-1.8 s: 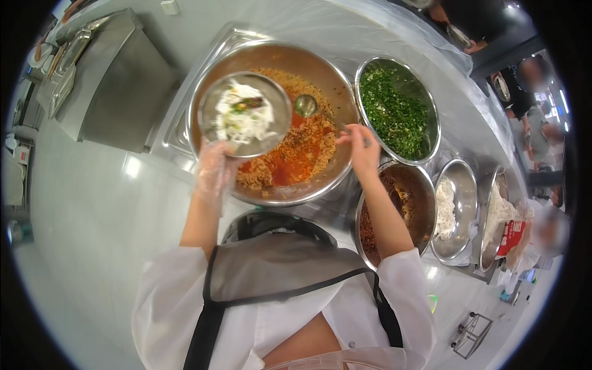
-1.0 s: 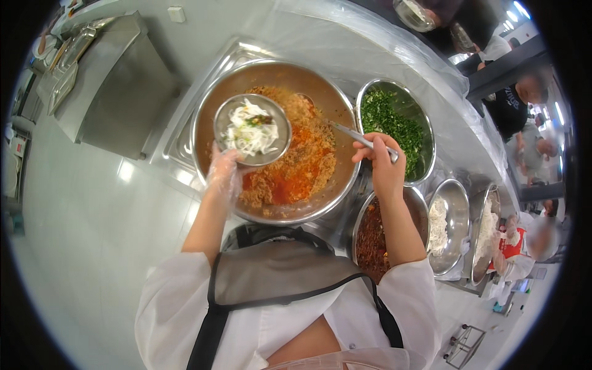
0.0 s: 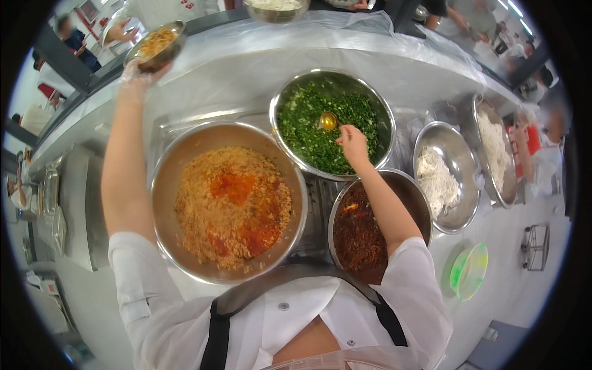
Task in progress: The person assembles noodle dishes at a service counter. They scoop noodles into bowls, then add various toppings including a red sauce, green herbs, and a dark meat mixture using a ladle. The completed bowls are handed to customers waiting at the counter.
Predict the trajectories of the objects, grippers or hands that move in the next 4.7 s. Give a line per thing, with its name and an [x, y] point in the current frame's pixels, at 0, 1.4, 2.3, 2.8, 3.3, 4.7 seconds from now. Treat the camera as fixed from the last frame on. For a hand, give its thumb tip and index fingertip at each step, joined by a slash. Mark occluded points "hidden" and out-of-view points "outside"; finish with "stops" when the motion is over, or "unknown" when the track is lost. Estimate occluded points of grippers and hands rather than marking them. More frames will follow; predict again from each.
long-handled steel ladle: [335, 127] [385, 219] [386, 225] [286, 205] [252, 201] [352, 135]
small steel bowl of noodles: [276, 7] [250, 31] [279, 187] [246, 209] [156, 244] [199, 84]
left hand: [146, 59]/[153, 53] [236, 34]/[237, 33] [253, 210]/[249, 182] [240, 231]/[232, 207] [173, 262]/[168, 245] [186, 107]/[190, 98]
right hand: [342, 130]/[340, 129] [409, 227]/[403, 226] [418, 245]/[409, 242] [323, 254]/[311, 254] [270, 208]/[268, 205] [366, 136]/[361, 134]

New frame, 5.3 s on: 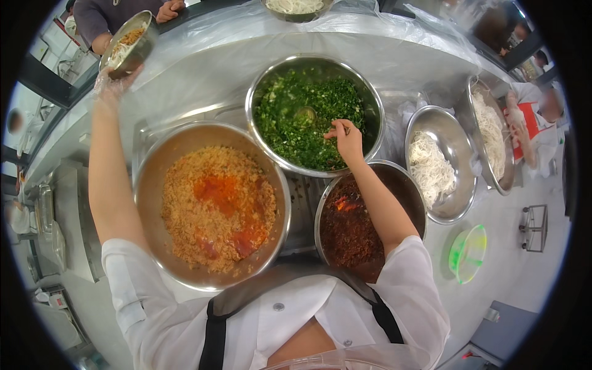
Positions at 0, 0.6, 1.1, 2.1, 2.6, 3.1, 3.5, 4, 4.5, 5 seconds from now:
long-handled steel ladle: [319, 121] [385, 168] [362, 224] [265, 225] [194, 186] [199, 195] [179, 210] [322, 120] [309, 123] [372, 160]
small steel bowl of noodles: [296, 6] [280, 52] [265, 77] [226, 226] [140, 262] [136, 273] [156, 234] [145, 128] [110, 63] [96, 46]
left hand: [116, 65]/[123, 58] [258, 35]/[261, 37] [230, 83]/[235, 73] [231, 236]/[222, 210] [166, 272]/[158, 255] [160, 279]/[155, 265] [178, 237]/[174, 219] [150, 144]/[154, 131] [98, 80]/[107, 72] [218, 23]/[222, 34]
right hand: [338, 122]/[333, 121] [421, 184]/[412, 181] [372, 240]/[371, 237] [310, 272]/[299, 272] [213, 190]/[211, 186] [217, 176]/[216, 177] [224, 230]/[213, 225] [338, 122]/[334, 119] [326, 122]/[321, 121] [414, 176]/[405, 173]

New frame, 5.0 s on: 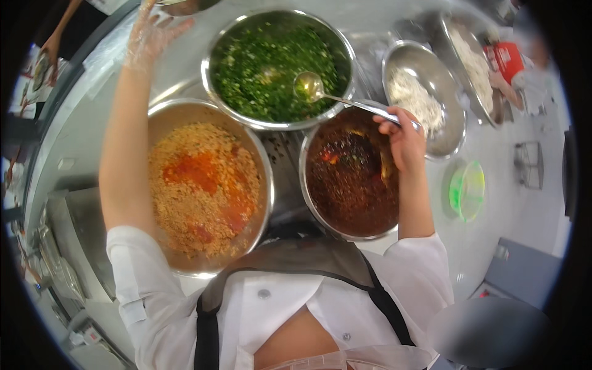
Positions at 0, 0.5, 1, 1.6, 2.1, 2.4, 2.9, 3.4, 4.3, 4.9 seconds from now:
long-handled steel ladle: [350, 102] [343, 174] [350, 184] [247, 200] [193, 168] [200, 184] [182, 184] [233, 96] [280, 72] [370, 148]
small steel bowl of noodles: [185, 5] [187, 24] [207, 151] [218, 195] [148, 249] [148, 258] [159, 225] [151, 159] [46, 77] hidden
left hand: [156, 1]/[165, 11] [170, 46]/[176, 37] [200, 183]/[193, 153] [220, 223]/[207, 196] [169, 269]/[157, 254] [169, 278]/[155, 265] [175, 242]/[160, 232] [159, 184]/[157, 162] [77, 79]/[88, 81] outside/[140, 8]
right hand: [401, 113]/[390, 111] [351, 196]/[351, 191] [379, 190]/[371, 189] [305, 244]/[293, 246] [210, 171]/[208, 168] [210, 175]/[210, 175] [201, 172]/[199, 175] [281, 136]/[271, 130] [301, 66]/[295, 68] [418, 156]/[408, 155]

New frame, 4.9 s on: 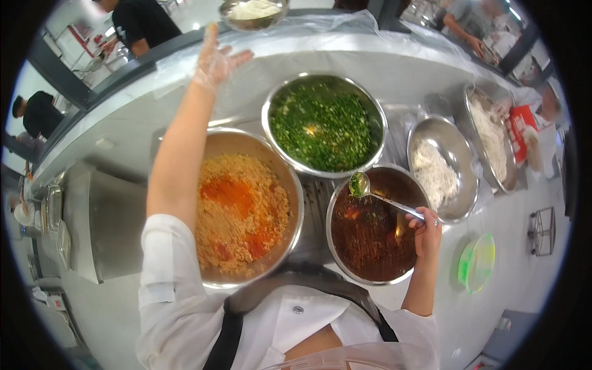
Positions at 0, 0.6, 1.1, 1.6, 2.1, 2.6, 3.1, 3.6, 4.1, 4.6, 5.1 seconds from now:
long-handled steel ladle: [387, 200] [360, 226] [361, 234] [382, 216] [269, 211] [236, 207] [234, 206] [205, 202] [341, 147] [359, 153] [311, 124]
small steel bowl of noodles: [253, 12] [218, 74] [236, 170] [267, 199] [229, 220] [153, 264] [163, 257] [179, 208] [148, 103] [150, 64] [143, 33]
left hand: [217, 26]/[221, 41] [200, 98]/[205, 86] [220, 194]/[217, 178] [253, 226]/[248, 202] [229, 240]/[218, 218] [170, 282]/[160, 269] [182, 274]/[169, 259] [196, 222]/[189, 204] [150, 114]/[158, 106] [133, 72]/[144, 67] [293, 48]/[285, 57]
right hand: [427, 208]/[418, 207] [371, 235]/[368, 234] [384, 239]/[376, 239] [418, 239]/[409, 235] [306, 255]/[291, 256] [249, 211]/[249, 208] [254, 188]/[253, 191] [250, 236]/[231, 234] [378, 154]/[369, 153] [389, 163]/[382, 164] [315, 128]/[313, 128]

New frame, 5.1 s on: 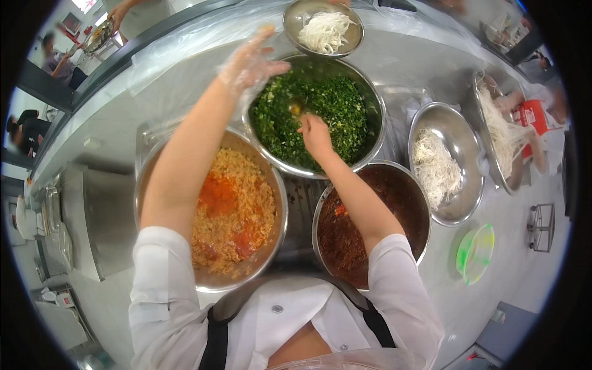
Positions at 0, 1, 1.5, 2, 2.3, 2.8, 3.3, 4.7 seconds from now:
long-handled steel ladle: [300, 114] [386, 228] [355, 238] [372, 236] [381, 230] [292, 234] [377, 225] [366, 222]
small steel bowl of noodles: [323, 28] [240, 144] [233, 198] [250, 220] [273, 226] [250, 236] [237, 227] [234, 223]
left hand: [271, 30]/[267, 39] [213, 168]/[218, 156] [209, 217]/[215, 202] [232, 241]/[233, 218] [256, 243]/[249, 220] [244, 250]/[234, 226] [230, 246]/[232, 227] [229, 237]/[228, 214]
right hand: [304, 119]/[303, 118] [411, 239]/[404, 237] [367, 249]/[363, 248] [403, 239]/[395, 238] [425, 256]/[415, 250] [333, 283]/[321, 287] [409, 234]/[401, 232] [417, 241]/[403, 237]

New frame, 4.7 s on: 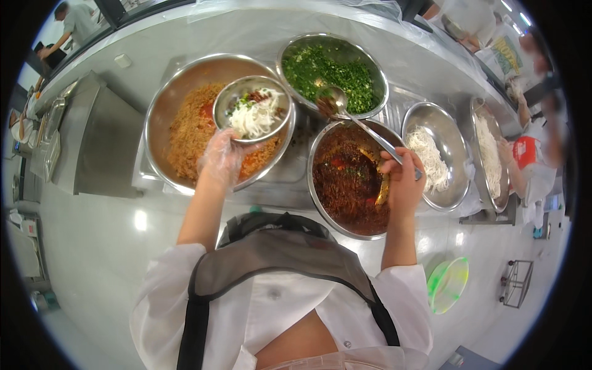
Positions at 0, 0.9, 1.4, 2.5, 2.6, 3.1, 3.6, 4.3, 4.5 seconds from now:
long-handled steel ladle: [364, 128] [226, 106] [222, 123] [223, 135] [228, 122] [208, 88] [236, 76] [262, 122] [267, 127]
small steel bowl of noodles: [253, 109] [186, 122] [128, 143] [137, 135] [141, 133] [169, 108] [171, 107] [185, 6] outside
left hand: [237, 134]/[242, 120] [191, 144]/[197, 130] [140, 170]/[141, 155] [147, 160]/[144, 149] [151, 158]/[145, 149] [179, 132]/[177, 120] [180, 131]/[178, 119] [180, 17]/[188, 13] [185, 1]/outside
right hand: [407, 154]/[395, 150] [259, 146]/[246, 141] [236, 123]/[236, 124] [237, 120]/[235, 125] [247, 104]/[243, 109] [236, 79]/[232, 82] [281, 63]/[271, 66] [270, 147]/[267, 140] [274, 149]/[274, 142]

